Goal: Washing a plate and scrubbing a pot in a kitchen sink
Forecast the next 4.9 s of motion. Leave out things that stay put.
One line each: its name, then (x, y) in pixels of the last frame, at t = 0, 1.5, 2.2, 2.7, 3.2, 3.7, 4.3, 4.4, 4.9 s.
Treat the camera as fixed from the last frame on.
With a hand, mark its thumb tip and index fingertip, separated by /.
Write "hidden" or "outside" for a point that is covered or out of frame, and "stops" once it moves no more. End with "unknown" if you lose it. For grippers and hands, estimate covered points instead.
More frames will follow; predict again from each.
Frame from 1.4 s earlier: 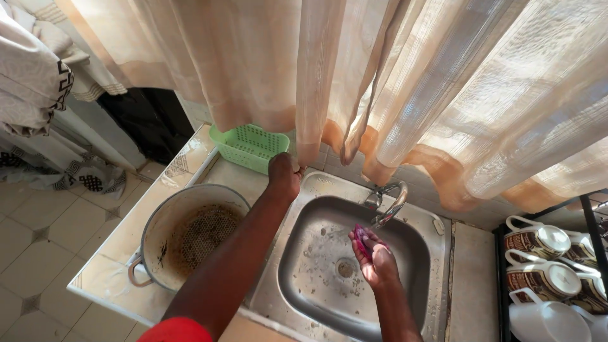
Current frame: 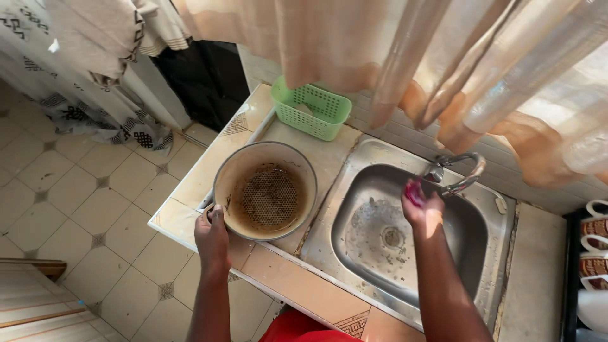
stained metal pot with handles: (265, 191) (283, 181) (299, 172) (302, 169) (310, 167) (311, 173) (307, 173) (307, 171) (312, 169)
left hand: (219, 206)/(215, 209) (278, 172)/(266, 179) (305, 146)/(316, 135) (308, 132)/(319, 127) (315, 135)/(325, 123) (322, 136)/(325, 129) (316, 139)/(321, 132) (315, 140)/(321, 129) (317, 142)/(323, 120)
right hand: (432, 192)/(420, 184) (261, 223)/(256, 210) (287, 211)/(291, 180) (280, 199)/(281, 183) (296, 206)/(287, 210) (288, 230)/(282, 201) (316, 203)/(321, 166) (316, 200)/(320, 162) (293, 201)/(292, 183)

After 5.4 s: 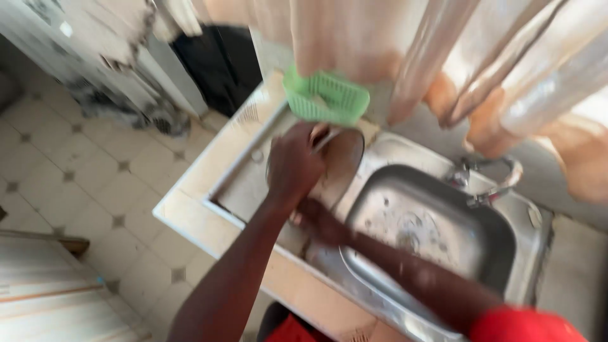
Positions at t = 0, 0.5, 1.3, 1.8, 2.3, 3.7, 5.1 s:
stained metal pot with handles: (318, 173) (294, 188) (318, 165) (321, 170) (315, 175) (310, 171) (285, 170)
small purple scrubbing pad: hidden hidden hidden (290, 230) hidden hidden (312, 164)
left hand: (326, 137)/(315, 128) (277, 173)/(305, 140) (279, 191)/(296, 145) (283, 184)/(295, 137) (306, 150)/(323, 128) (295, 150)/(312, 129) (246, 143)/(271, 118)
right hand: (298, 202)/(293, 203) (285, 235)/(291, 191) (290, 205)/(283, 182) (293, 216)/(280, 204) (294, 206)/(298, 180) (289, 221)/(281, 198) (295, 223)/(301, 177)

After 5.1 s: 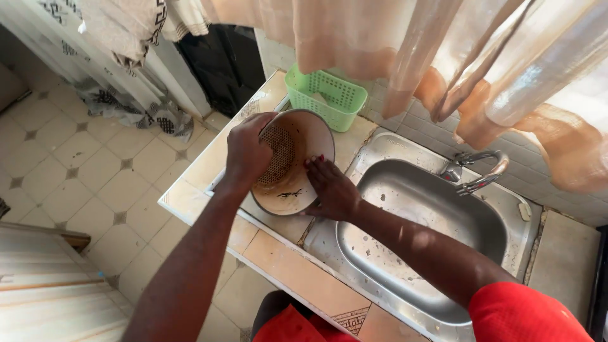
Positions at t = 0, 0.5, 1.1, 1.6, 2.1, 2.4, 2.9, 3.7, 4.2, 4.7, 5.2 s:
stained metal pot with handles: (292, 162) (291, 165) (285, 168) (288, 182) (303, 183) (311, 176) (318, 172) (327, 172) (321, 168) stops
small purple scrubbing pad: (316, 161) (309, 174) (306, 169) (280, 207) (283, 206) (285, 205) (289, 204) hidden hidden hidden hidden
left hand: (255, 136)/(280, 113) (254, 142)/(274, 118) (239, 155)/(259, 127) (261, 153)/(286, 127) (297, 156)/(323, 133) (306, 145)/(332, 126) (313, 148)/(340, 129) (317, 144)/(339, 124) (312, 140)/(336, 117) (313, 143)/(336, 121) (314, 143)/(336, 123)
right hand: (299, 216)/(306, 172) (300, 227)/(300, 183) (292, 224)/(295, 183) (284, 230)/(277, 210) (327, 192)/(315, 166) (327, 178)/(319, 161) (295, 206)/(290, 202) (296, 191)/(290, 171) (297, 178)/(306, 153) (302, 196)/(306, 175) (301, 190)/(298, 183)

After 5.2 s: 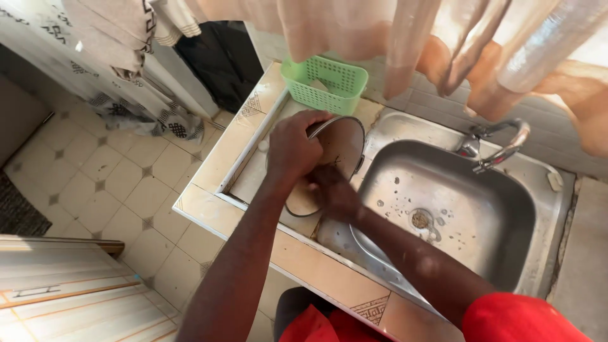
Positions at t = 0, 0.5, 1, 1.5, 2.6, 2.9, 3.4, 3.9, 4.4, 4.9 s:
stained metal pot with handles: (319, 163) (319, 163) (315, 164) (318, 161) (311, 163) (291, 178) (311, 178) (311, 173) stops
small purple scrubbing pad: hidden hidden hidden hidden (288, 196) (291, 201) (318, 172) hidden hidden hidden
left hand: (311, 136)/(332, 113) (317, 136)/(332, 113) (316, 129)/(328, 111) (318, 121)/(328, 110) (285, 138)/(300, 124) (269, 143)/(292, 127) (295, 141)/(314, 118) (308, 137)/(330, 118) (313, 139)/(334, 120) (316, 139)/(333, 119)
right hand: (305, 185)/(303, 177) (296, 200)/(293, 197) (297, 232)/(289, 204) (303, 228)/(295, 192) (292, 221)/(275, 202) (298, 218)/(284, 212) (319, 195)/(308, 177) (329, 188)/(316, 175) (335, 195)/(320, 174) (337, 203)/(319, 182)

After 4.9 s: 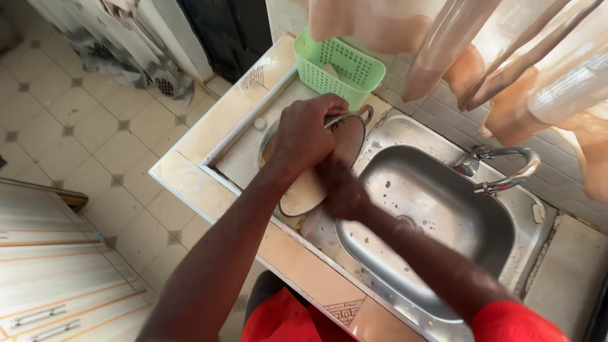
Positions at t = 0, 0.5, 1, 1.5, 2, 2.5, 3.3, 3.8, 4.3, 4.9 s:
stained metal pot with handles: (314, 161) (317, 157) (321, 163) (318, 167) (301, 168) (311, 174) (329, 179) (301, 172) (308, 166) (313, 164)
small purple scrubbing pad: hidden hidden (304, 182) (289, 190) (272, 198) (310, 190) hidden hidden (315, 156) (320, 163)
left hand: (324, 127)/(347, 109) (336, 125)/(347, 111) (333, 128)/(352, 109) (317, 130)/(342, 110) (282, 136)/(302, 101) (290, 134)/(302, 119) (275, 176)/(273, 176) (253, 170)/(243, 162) (265, 150)/(260, 144) (266, 143)/(265, 141)
right hand: (328, 197)/(314, 172) (281, 222)/(281, 187) (283, 226)/(281, 186) (277, 220)/(268, 187) (279, 220)/(262, 206) (321, 211)/(312, 200) (332, 225)/(313, 204) (307, 204)/(329, 204) (317, 160)/(320, 162) (310, 172)/(317, 166)

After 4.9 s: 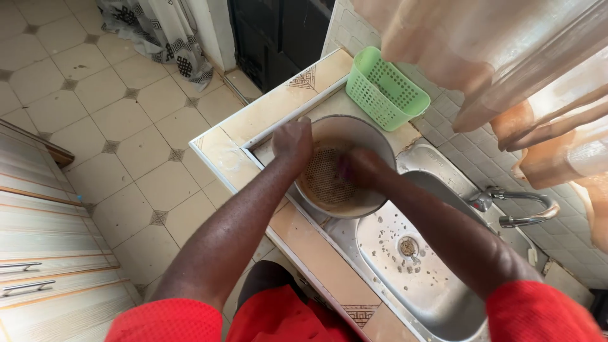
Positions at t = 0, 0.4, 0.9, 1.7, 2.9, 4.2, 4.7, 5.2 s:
small purple scrubbing pad: (345, 168) (330, 166) (337, 183) (316, 198) (324, 202) (319, 189) (363, 209) hidden
right hand: (333, 175)/(342, 170) (332, 183)/(330, 174) (325, 189)/(323, 188) (317, 178)/(310, 182) (326, 188)/(330, 179) (324, 195)/(313, 191) (353, 234)/(342, 211) (339, 227)/(329, 214)

